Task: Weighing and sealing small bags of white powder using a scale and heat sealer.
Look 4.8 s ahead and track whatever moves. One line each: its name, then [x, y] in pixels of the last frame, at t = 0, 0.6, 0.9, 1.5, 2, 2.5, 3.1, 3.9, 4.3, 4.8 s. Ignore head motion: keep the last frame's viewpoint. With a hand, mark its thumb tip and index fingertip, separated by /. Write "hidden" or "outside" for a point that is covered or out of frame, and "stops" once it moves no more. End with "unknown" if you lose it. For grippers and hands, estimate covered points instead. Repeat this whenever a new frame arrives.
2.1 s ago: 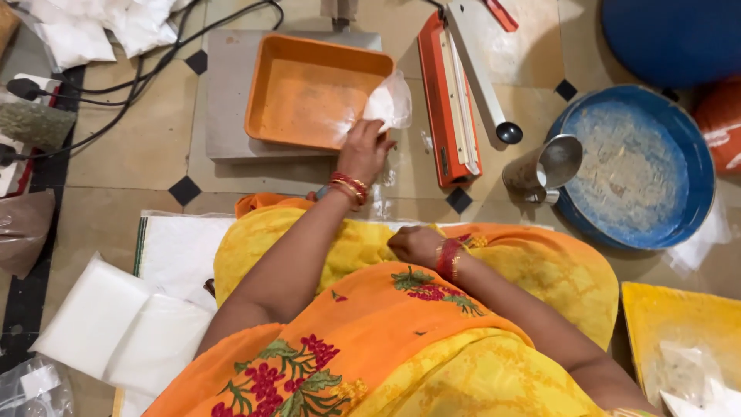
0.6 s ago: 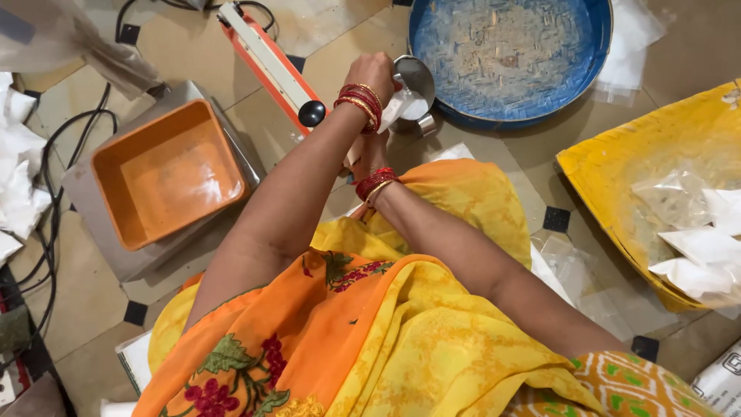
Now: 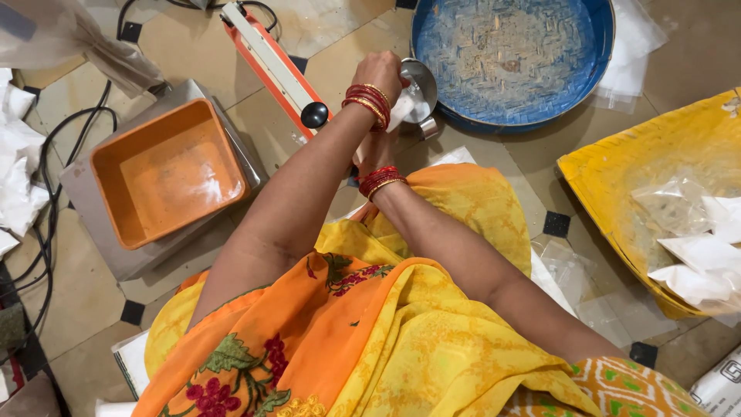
small clear bag of white powder: [404, 107] [402, 102] [378, 112] [183, 142] [165, 154] [165, 154] [165, 154] [315, 171] [390, 102] [395, 99]
left hand: [405, 83]/[397, 79] [392, 85]/[383, 87] [365, 118]/[355, 122] [199, 130]/[192, 140] [226, 168]/[203, 162] [177, 301]/[162, 284] [238, 190]/[218, 182] [314, 132]/[298, 138] [396, 66]/[387, 58] [399, 66]/[389, 56]
right hand: [367, 119]/[363, 125] [380, 117]/[391, 109] [356, 115]/[380, 98] [315, 186]/[335, 121] [318, 190]/[321, 153] [313, 222]/[312, 193] [330, 203]/[332, 184] [296, 208]/[328, 136] [376, 105]/[339, 95] [382, 103]/[341, 92]

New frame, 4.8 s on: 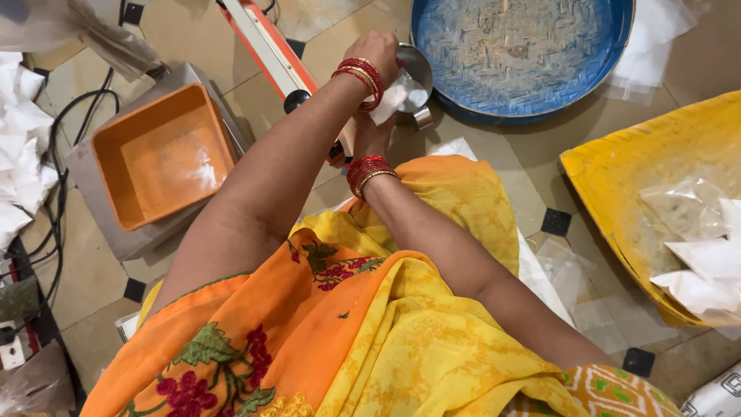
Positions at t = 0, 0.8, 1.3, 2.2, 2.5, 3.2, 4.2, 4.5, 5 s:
small clear bag of white powder: [394, 98] [377, 96] [240, 159] [219, 136] [219, 136] [246, 139] [328, 190] [350, 174] [356, 171]
left hand: [398, 65]/[388, 54] [352, 92]/[342, 97] [223, 147]/[220, 156] [230, 227]/[197, 214] [190, 309]/[166, 285] [264, 164]/[235, 156] [299, 190]/[292, 191] [327, 167]/[324, 170] [336, 162]/[329, 161]
right hand: [381, 102]/[341, 91] [350, 110]/[379, 91] [343, 171]/[360, 118] [340, 171]/[342, 135] [326, 227]/[325, 208] [356, 221]/[357, 195] [344, 160]/[340, 158] [363, 154]/[361, 154] [362, 149]/[365, 147]

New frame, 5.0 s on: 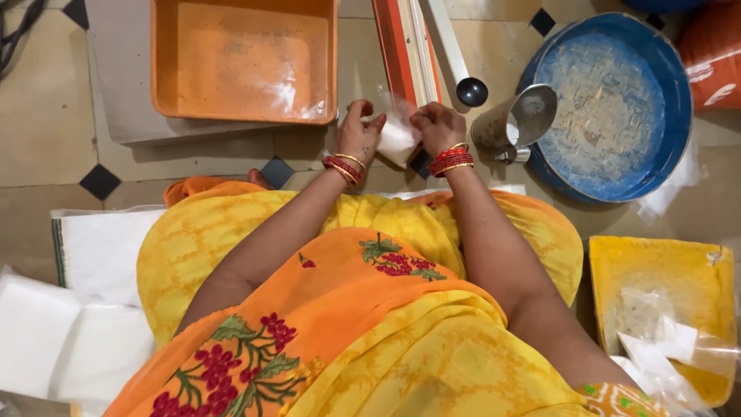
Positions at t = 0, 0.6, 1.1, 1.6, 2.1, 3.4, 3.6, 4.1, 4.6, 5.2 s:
small clear bag of white powder: [396, 134] [392, 100] [388, 102] [391, 91] [393, 95] [397, 93] [395, 91] [408, 115] [395, 137] [392, 151]
orange heat sealer with grey lever: [413, 49] [413, 49] [396, 63] [397, 62] [397, 60] [419, 37] stops
left hand: [383, 115]/[373, 109] [382, 99]/[380, 104] [385, 101]/[379, 106] [373, 78]/[386, 89] [376, 84]/[384, 95] [395, 101]/[383, 99] [394, 99]/[382, 95] [397, 129]/[376, 112] [387, 147]/[386, 141] [388, 146]/[387, 141]
right hand: [414, 118]/[416, 117] [447, 98]/[449, 106] [433, 91]/[444, 73] [432, 86]/[447, 78] [432, 82]/[444, 77] [409, 116]/[419, 101] [399, 123]/[408, 105] [410, 129]/[406, 121] [404, 131]/[397, 134] [403, 136]/[396, 150]

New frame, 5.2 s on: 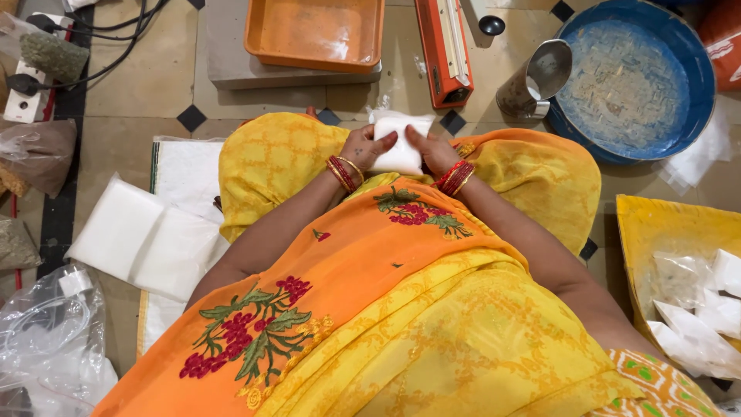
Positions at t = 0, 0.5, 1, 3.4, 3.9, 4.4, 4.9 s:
small clear bag of white powder: [728, 273] hidden hidden outside [459, 40] outside [380, 1]
left hand: [396, 137]/[396, 135] [412, 148]/[407, 156] outside [233, 90]/[207, 78] [386, 137]/[380, 125] [402, 155]/[395, 142] [401, 152]/[394, 139]
right hand: [410, 129]/[404, 143] [421, 137]/[412, 142] [451, 166]/[460, 140] outside [495, 6]/[501, 4] outside [418, 87]/[427, 65]

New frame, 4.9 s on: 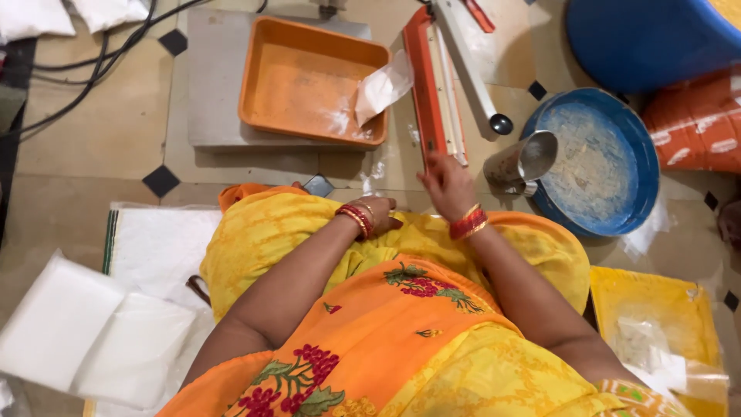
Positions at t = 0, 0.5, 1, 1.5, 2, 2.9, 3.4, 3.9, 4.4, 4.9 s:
small clear bag of white powder: [382, 89] [382, 89] [382, 89] [382, 89] [382, 89] [370, 102] [464, 200] [506, 201] stops
left hand: [399, 226]/[390, 210] [389, 218]/[376, 204] [387, 212]/[374, 200] [390, 214]/[376, 201] [390, 224]/[376, 210] [385, 228]/[372, 218] [427, 188]/[436, 188] [500, 197]/[499, 218] [505, 199]/[501, 216] [505, 201]/[493, 212]
right hand: [421, 172]/[430, 154] [439, 187]/[443, 175] [428, 191]/[432, 179] [427, 193]/[431, 180] [429, 193]/[433, 181] [369, 119]/[382, 100] [497, 168]/[495, 188] [543, 166]/[542, 178] [532, 162]/[534, 176] [532, 161]/[534, 174]

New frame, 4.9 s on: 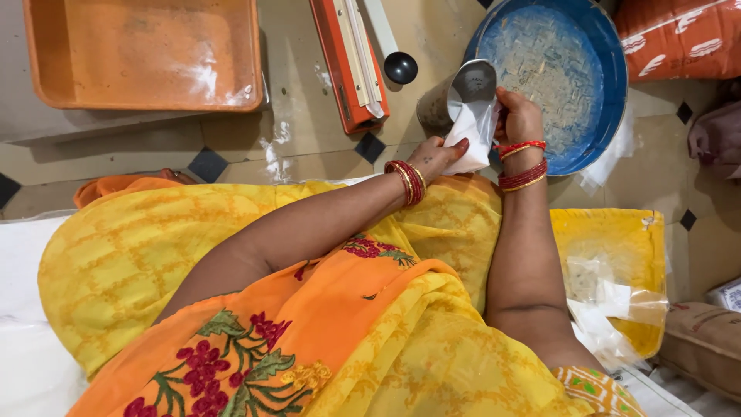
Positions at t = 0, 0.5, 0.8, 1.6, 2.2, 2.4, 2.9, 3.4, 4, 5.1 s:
small clear bag of white powder: [471, 136] [468, 133] [465, 134] [334, 107] [303, 5] [303, 5] [303, 5] [303, 21] [309, 17] [353, 138]
left hand: [467, 141]/[456, 152] [467, 141]/[455, 150] [453, 130]/[450, 150] [291, 100]/[311, 110] [235, 41]/[264, 48] [231, 27]/[259, 39] [243, 50]/[225, 33] [328, 59]/[293, 47] [299, 16]/[282, 18] [343, 113]/[339, 118]
right hand: [501, 88]/[503, 105] [498, 87]/[497, 103] [499, 94]/[497, 109] [336, 70]/[350, 87] [315, 49]/[326, 33] [349, 128]/[349, 109] [343, 173]/[345, 165] [341, 181]/[340, 169] [352, 143]/[345, 137] [374, 141]/[379, 133]

